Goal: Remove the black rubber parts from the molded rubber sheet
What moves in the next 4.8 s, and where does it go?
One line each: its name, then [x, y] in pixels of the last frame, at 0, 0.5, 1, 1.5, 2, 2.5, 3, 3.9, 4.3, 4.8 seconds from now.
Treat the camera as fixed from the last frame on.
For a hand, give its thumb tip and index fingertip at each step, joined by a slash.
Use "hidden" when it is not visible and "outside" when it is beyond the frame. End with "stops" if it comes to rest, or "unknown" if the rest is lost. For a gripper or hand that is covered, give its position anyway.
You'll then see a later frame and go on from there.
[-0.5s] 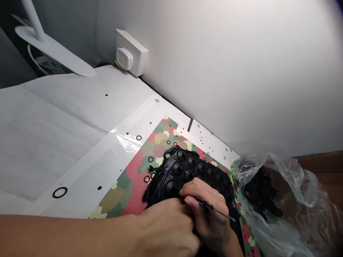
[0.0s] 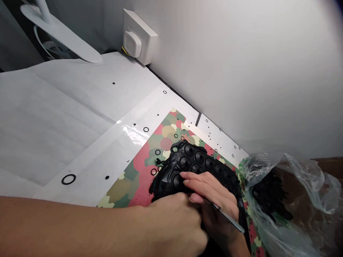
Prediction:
metal tweezers: [217, 208] [213, 190] [216, 189] [214, 184] [223, 182] [221, 191] [220, 198] [217, 203] [213, 202] [206, 199]
left hand: [191, 247]/[185, 243] outside/[190, 246] outside/[192, 250] [192, 246]/[197, 238] [201, 240]/[202, 231] [199, 241]/[201, 230] [187, 251]/[192, 241] [189, 256]/[190, 246] outside/[190, 249] outside/[193, 252]
right hand: [192, 197]/[182, 184] [194, 180]/[182, 183] [194, 177]/[182, 180] [194, 176]/[184, 177] [216, 177]/[195, 173] [209, 187]/[198, 191] [201, 190]/[194, 193] [198, 199]/[185, 185] [191, 194]/[180, 185] [185, 183]/[178, 183]

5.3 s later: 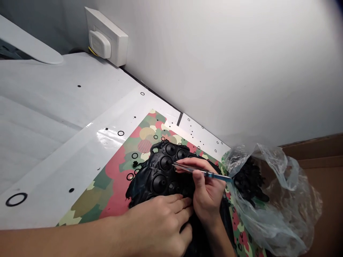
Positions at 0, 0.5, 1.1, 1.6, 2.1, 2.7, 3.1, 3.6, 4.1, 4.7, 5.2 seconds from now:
metal tweezers: [204, 173] [204, 165] [196, 159] [195, 163] [194, 159] [192, 177] [191, 177] [186, 180] [190, 161] [219, 161] [211, 168]
left hand: [181, 251]/[188, 233] [206, 252]/[203, 212] [199, 229]/[195, 189] [193, 219]/[197, 181] [191, 222]/[195, 188] [189, 223]/[185, 198] [189, 224]/[192, 195] [192, 221]/[190, 194] [186, 218]/[189, 191] [184, 213]/[195, 188] [186, 211]/[192, 189]
right hand: [194, 169]/[183, 164] [200, 156]/[187, 159] [188, 156]/[177, 159] [184, 162]/[177, 164] [184, 157]/[175, 161] [175, 167]/[166, 166] [174, 168]/[162, 164] [172, 166]/[160, 164] [180, 153]/[168, 140] [219, 146]/[199, 158] [210, 158]/[189, 164]

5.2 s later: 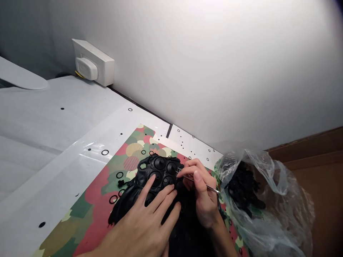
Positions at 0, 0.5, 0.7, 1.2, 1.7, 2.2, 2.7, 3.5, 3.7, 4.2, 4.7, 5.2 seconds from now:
metal tweezers: [198, 181] [194, 186] [193, 190] [196, 194] [197, 190] [194, 182] [193, 196] [182, 176] [198, 188] [211, 194] [210, 193] [206, 198]
left hand: [177, 232]/[183, 206] [177, 238]/[182, 206] [178, 233]/[183, 204] [179, 243]/[183, 204] [177, 246]/[183, 205] [174, 252]/[184, 208] [175, 252]/[184, 207] [174, 250]/[183, 211] [176, 256]/[185, 210] [174, 247]/[188, 207] [173, 248]/[188, 207] [173, 245]/[186, 206]
right hand: [196, 171]/[177, 179] [180, 182]/[172, 190] [171, 180]/[176, 192] [180, 180]/[180, 193] [187, 172]/[181, 185] [179, 168]/[179, 187] [176, 180]/[180, 197] [169, 165]/[175, 182] [185, 162]/[180, 176] [199, 177]/[192, 197] [201, 175]/[193, 197] [194, 179]/[190, 196]

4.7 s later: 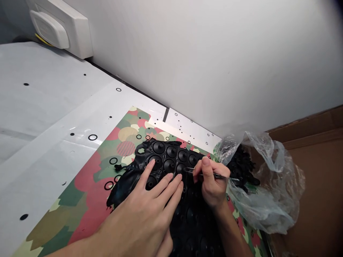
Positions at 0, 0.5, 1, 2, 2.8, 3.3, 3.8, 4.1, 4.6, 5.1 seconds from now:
metal tweezers: [212, 175] [208, 179] [203, 176] [224, 177] [223, 178] [219, 179] [200, 171] [227, 178] [235, 175] [220, 157]
left hand: [175, 226]/[189, 188] [175, 223]/[188, 188] [177, 229]/[189, 188] [174, 219]/[187, 189] [176, 223]/[189, 192] [177, 228]/[188, 192] stops
right hand: [202, 158]/[194, 180] [195, 162]/[192, 178] [190, 160]/[190, 178] [218, 160]/[207, 179] [215, 162]/[205, 183] [208, 163]/[202, 179] [195, 158]/[199, 175] [222, 158]/[210, 176] [226, 158]/[219, 179] [216, 141]/[205, 161]

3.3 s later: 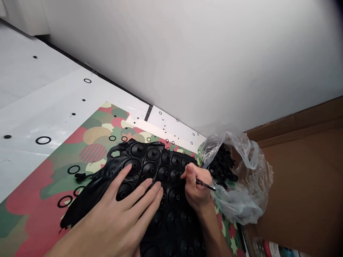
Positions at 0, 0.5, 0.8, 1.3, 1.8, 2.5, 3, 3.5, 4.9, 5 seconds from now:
metal tweezers: [199, 182] [181, 174] [207, 180] [215, 176] [202, 159] [200, 159] [199, 161] [182, 158] [189, 157] [189, 157]
left hand: [154, 237]/[168, 197] [152, 237]/[166, 198] [152, 234]/[165, 200] [150, 235]/[167, 199] [150, 233]/[166, 199] [150, 233]/[167, 199] [149, 233]/[168, 199] [152, 239]/[166, 199] [150, 233]/[166, 196] [149, 233]/[166, 196]
right hand: [189, 166]/[184, 182] [177, 161]/[181, 178] [203, 160]/[192, 178] [208, 159]/[201, 180] [198, 143]/[188, 163] [196, 142]/[187, 162] [190, 147]/[184, 164] [173, 148]/[177, 161] [183, 141]/[174, 162] [182, 141]/[174, 162]

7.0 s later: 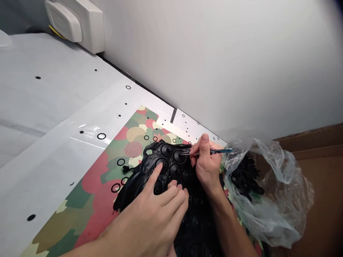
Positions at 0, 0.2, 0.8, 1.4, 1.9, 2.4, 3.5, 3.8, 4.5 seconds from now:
metal tweezers: [208, 152] [206, 149] [199, 163] [203, 153] [222, 145] [196, 143] [195, 145] [191, 150] [195, 152]
left hand: [182, 224]/[189, 197] [181, 224]/[188, 196] [185, 227]/[187, 197] [185, 229]/[186, 197] [181, 224]/[188, 194] [185, 225]/[186, 197] [185, 227]/[185, 198] [186, 228]/[185, 199] [182, 215]/[185, 196]
right hand: [204, 133]/[191, 156] [201, 129]/[191, 154] [184, 146]/[192, 164] [192, 136]/[189, 153] [230, 124]/[210, 146] [188, 123]/[181, 148] [188, 127]/[180, 151] [176, 132]/[179, 155] [181, 135]/[182, 151]

